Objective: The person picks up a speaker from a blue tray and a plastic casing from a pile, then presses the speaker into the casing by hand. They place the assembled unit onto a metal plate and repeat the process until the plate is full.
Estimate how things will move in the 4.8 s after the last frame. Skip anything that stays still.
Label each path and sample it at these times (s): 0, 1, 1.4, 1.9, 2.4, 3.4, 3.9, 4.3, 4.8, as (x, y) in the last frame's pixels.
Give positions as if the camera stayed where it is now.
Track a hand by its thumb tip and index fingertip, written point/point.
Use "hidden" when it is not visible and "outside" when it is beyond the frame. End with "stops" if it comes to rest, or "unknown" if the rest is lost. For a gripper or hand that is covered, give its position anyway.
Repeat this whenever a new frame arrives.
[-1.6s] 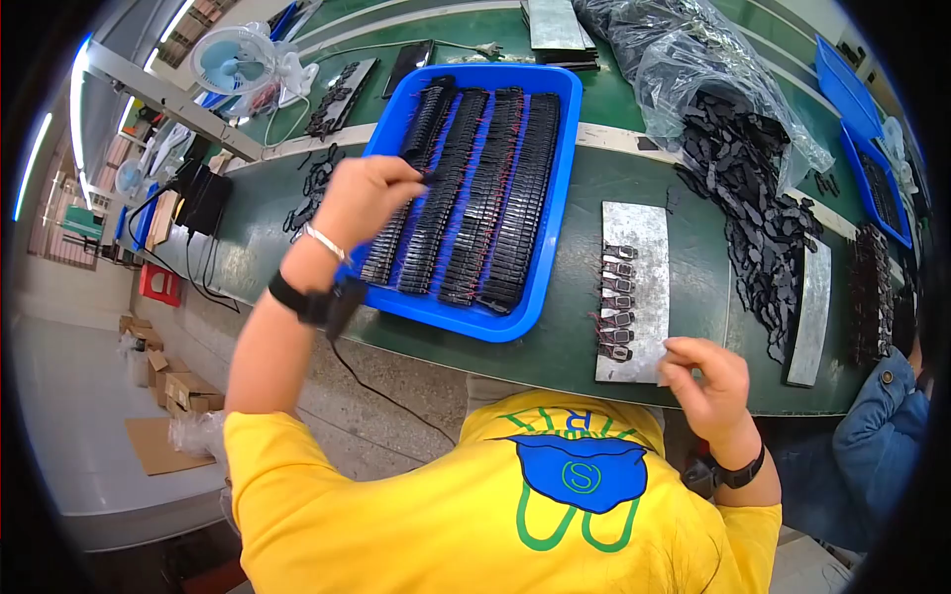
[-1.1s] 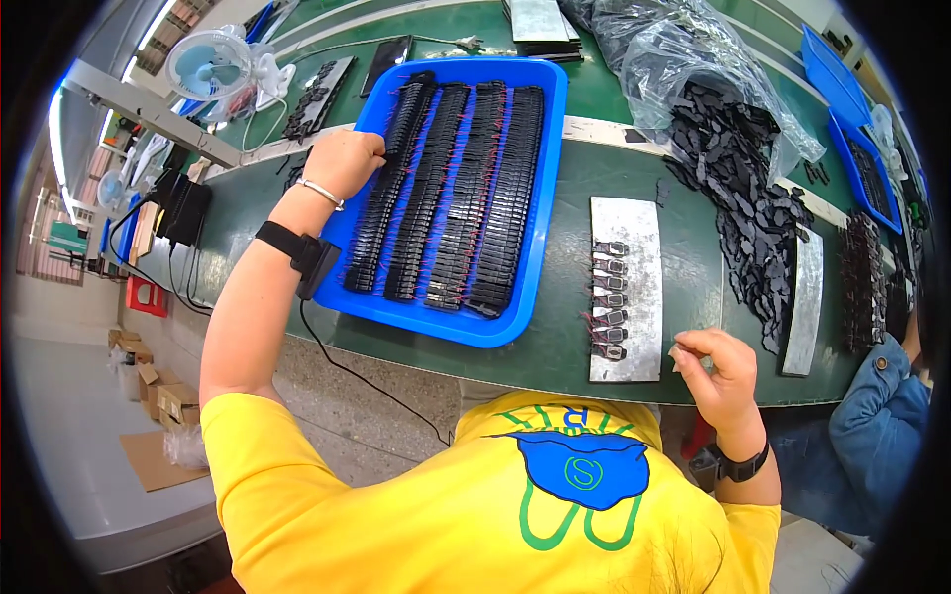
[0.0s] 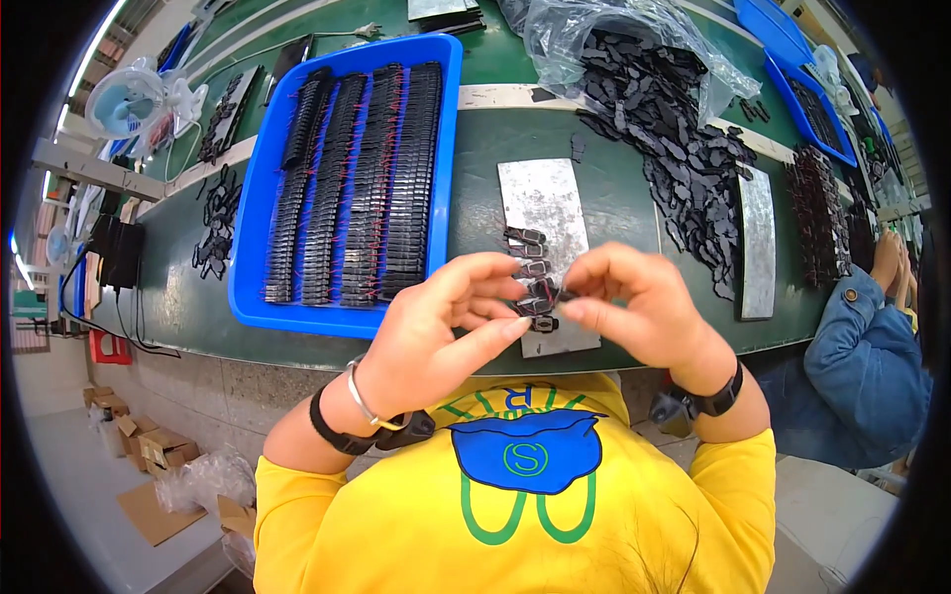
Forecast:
wired speaker in black housing: (553, 290) (575, 329) (567, 323) (569, 329) (563, 336) (532, 361) (535, 365) (538, 367) (576, 342)
left hand: (515, 306)/(515, 280) (544, 332)/(555, 323) (535, 329)/(539, 313) (553, 315)/(554, 315) (537, 329)/(539, 337) (508, 341)/(503, 349) unknown
right hand: (564, 314)/(566, 288) (568, 345)/(572, 315) (576, 345)/(580, 320) (588, 348)/(581, 323) (570, 356)/(578, 331) (651, 237)/(649, 227) (643, 273)/(651, 264) (642, 288)/(646, 270) (661, 281)/(662, 261)

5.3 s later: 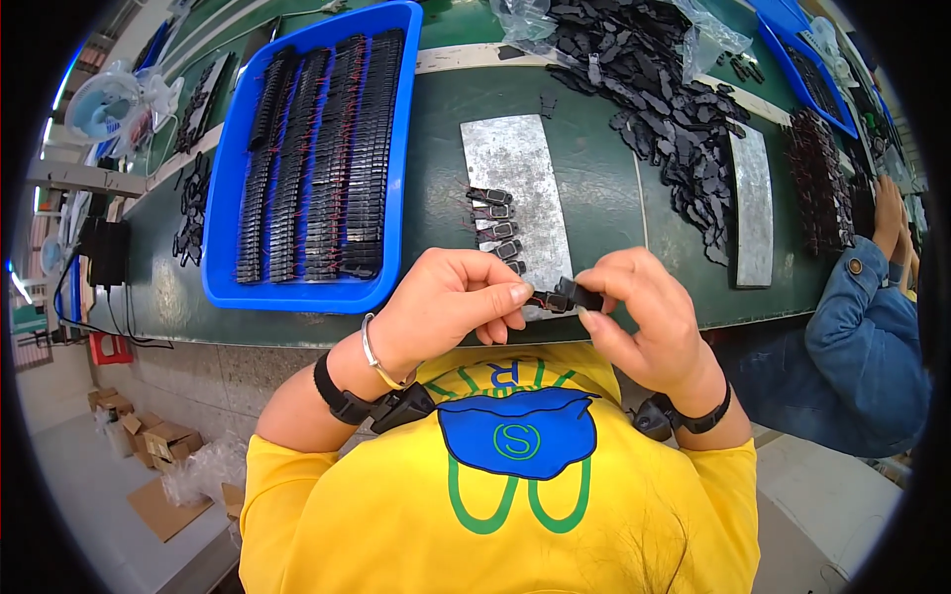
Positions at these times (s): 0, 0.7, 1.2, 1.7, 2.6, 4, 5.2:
wired speaker in black housing: (551, 301) (545, 303) (544, 307) (542, 309) (546, 328) (254, 168) hidden
flat black plastic cover: (580, 294) (551, 300) (548, 304) (542, 305) (546, 325) (254, 167) hidden
left hand: (521, 288)/(525, 298) (522, 285)/(534, 297) (522, 293)/(532, 303) (513, 322)/(511, 305) (534, 337)/(538, 311) (249, 184)/(248, 174) (277, 194)/(274, 176)
right hand: (595, 307)/(591, 278) (579, 318)/(572, 288) (575, 320)/(569, 291) (558, 328)/(561, 283) (555, 338)/(564, 323) (577, 305)/(578, 284) (542, 220)/(544, 200)

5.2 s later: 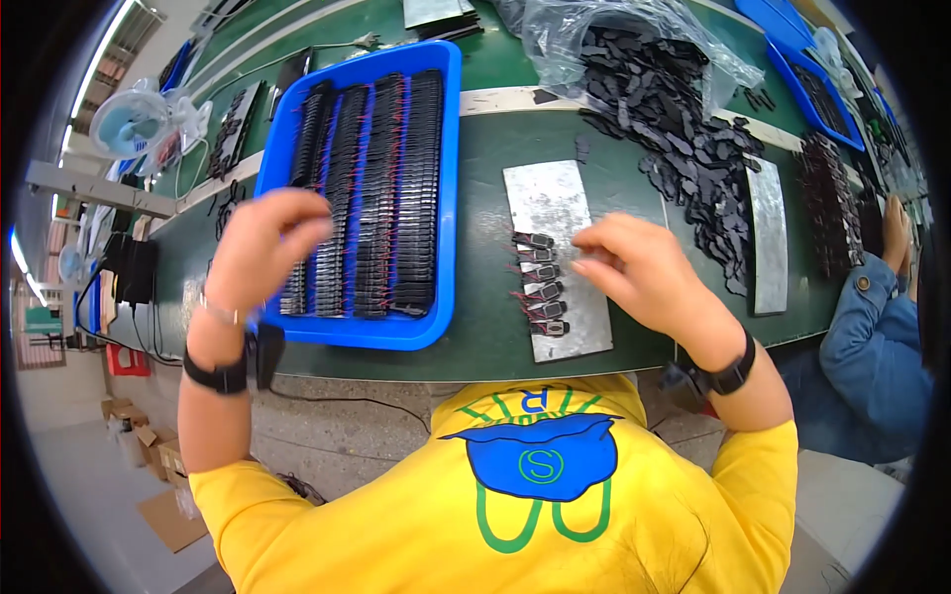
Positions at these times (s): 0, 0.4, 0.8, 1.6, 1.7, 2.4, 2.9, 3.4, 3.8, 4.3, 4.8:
wired speaker in black housing: (533, 241) (532, 238) (542, 280) (573, 335) (572, 334) (577, 327) (576, 326) (574, 329) (575, 344) (577, 391) (565, 387)
flat black plastic cover: (581, 148) (581, 148) (581, 148) (581, 148) (581, 148) (581, 148) (581, 148) (581, 148) (581, 148) (583, 151) (606, 163)
left hand: (327, 233)/(323, 215) (479, 417)/(484, 393) (511, 316)/(518, 307) (545, 347)/(553, 308) (547, 345)/(554, 305) (561, 341)/(572, 331) (547, 332)/(554, 318) (557, 325)/(561, 318) (550, 331)/(554, 339) (546, 369)/(550, 374) (537, 365)/(541, 369)
right hand: (582, 264)/(583, 245) (538, 240)/(548, 227) (560, 296)/(565, 280) (582, 350)/(587, 325) (582, 349)/(587, 325) (582, 349)/(586, 321) (593, 345)/(593, 326) unknown

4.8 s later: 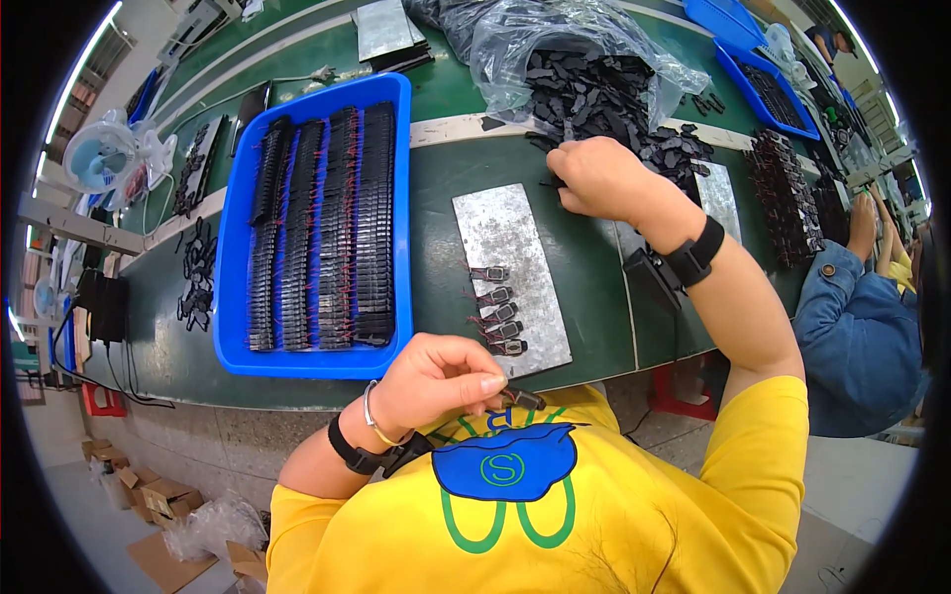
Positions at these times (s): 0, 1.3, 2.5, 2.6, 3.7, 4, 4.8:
wired speaker in black housing: (526, 399) (545, 352) (528, 367) (529, 368) (537, 380) (540, 378) (280, 243)
flat black plastic cover: (556, 181) (549, 349) (529, 363) (529, 364) (538, 377) (540, 376) (279, 242)
left hand: (497, 381)/(502, 384) (520, 340)/(530, 346) (507, 374)/(507, 362) (508, 376)/(507, 364) (515, 390)/(517, 372) (517, 391)/(520, 376) (280, 261)/(275, 251)
right hand: (570, 190)/(567, 178) (568, 360)/(568, 341) (547, 378)/(545, 343) (542, 385)/(536, 354) (544, 387)/(548, 372) (539, 389)/(540, 370) (554, 361)/(548, 350)

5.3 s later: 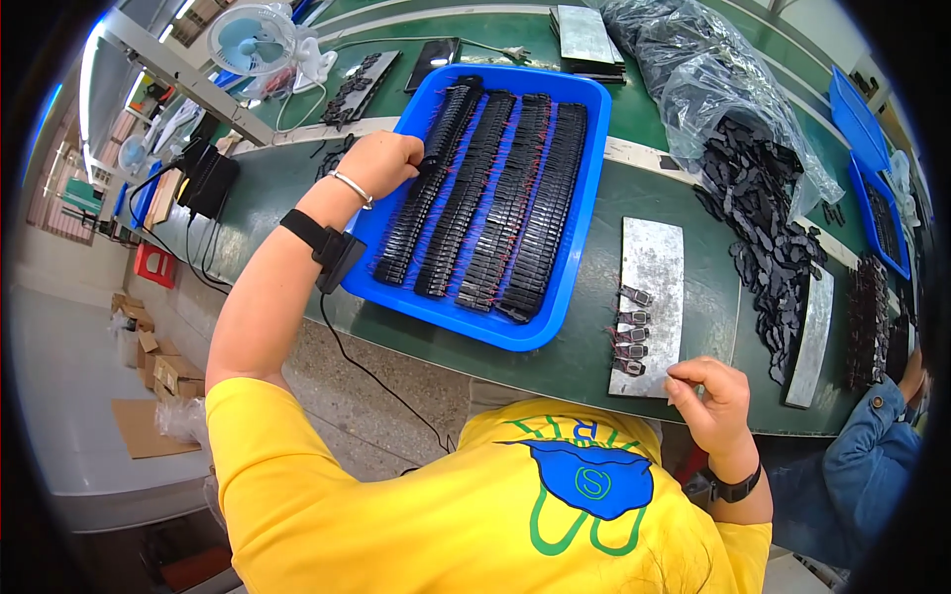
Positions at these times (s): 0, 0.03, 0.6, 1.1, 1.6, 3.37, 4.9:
wired speaker in black housing: (636, 296) (636, 296) (635, 293) (641, 293) (649, 373) (655, 368) hidden
left hand: (410, 173)/(409, 163) (410, 172)/(409, 163) (410, 172)/(408, 160) (576, 384)/(585, 363) (630, 358)/(633, 352) (640, 352)/(642, 359) unknown
right hand: (670, 383)/(674, 375) (670, 383)/(674, 374) (651, 304)/(656, 289) (646, 314)/(655, 298) (645, 386)/(658, 362) (663, 384)/(668, 369) (708, 301)/(704, 286)

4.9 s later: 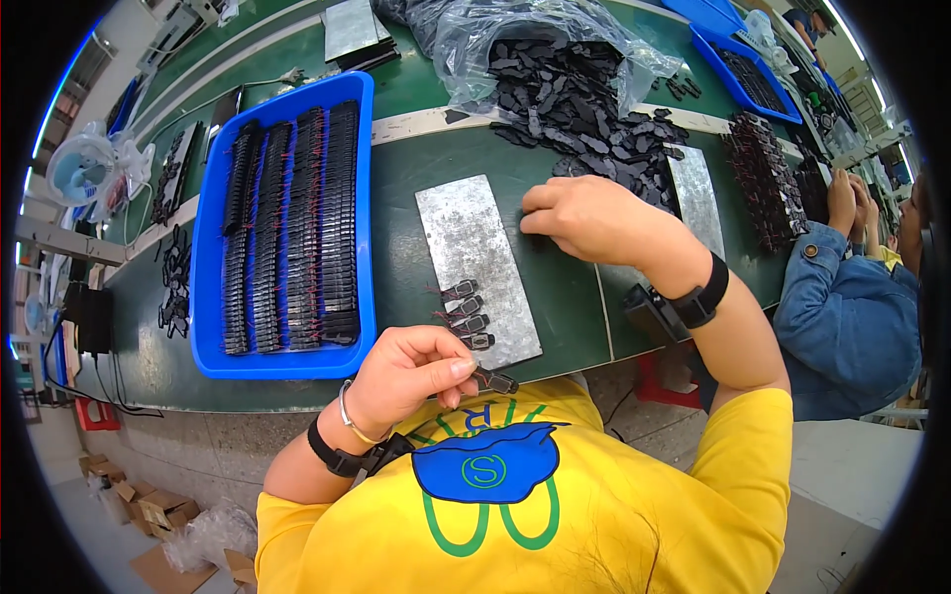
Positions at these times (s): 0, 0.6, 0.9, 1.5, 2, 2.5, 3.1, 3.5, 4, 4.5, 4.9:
wired speaker in black housing: hidden (492, 357) (495, 335) (502, 345) (503, 350) (495, 357) (501, 375) (499, 376) stops
flat black plastic cover: hidden (545, 248) (540, 320) (506, 341) (506, 347) (494, 353) (501, 372) (499, 373) stops
right hand: (548, 235)/(536, 221) (561, 266)/(557, 246) (557, 330)/(549, 304) (530, 356)/(524, 334) (528, 357)/(521, 339) (522, 369)/(517, 344) (510, 381)/(513, 360) (514, 382)/(519, 364) (506, 379)/(504, 357) (502, 380)/(502, 363) (498, 386)/(493, 355)

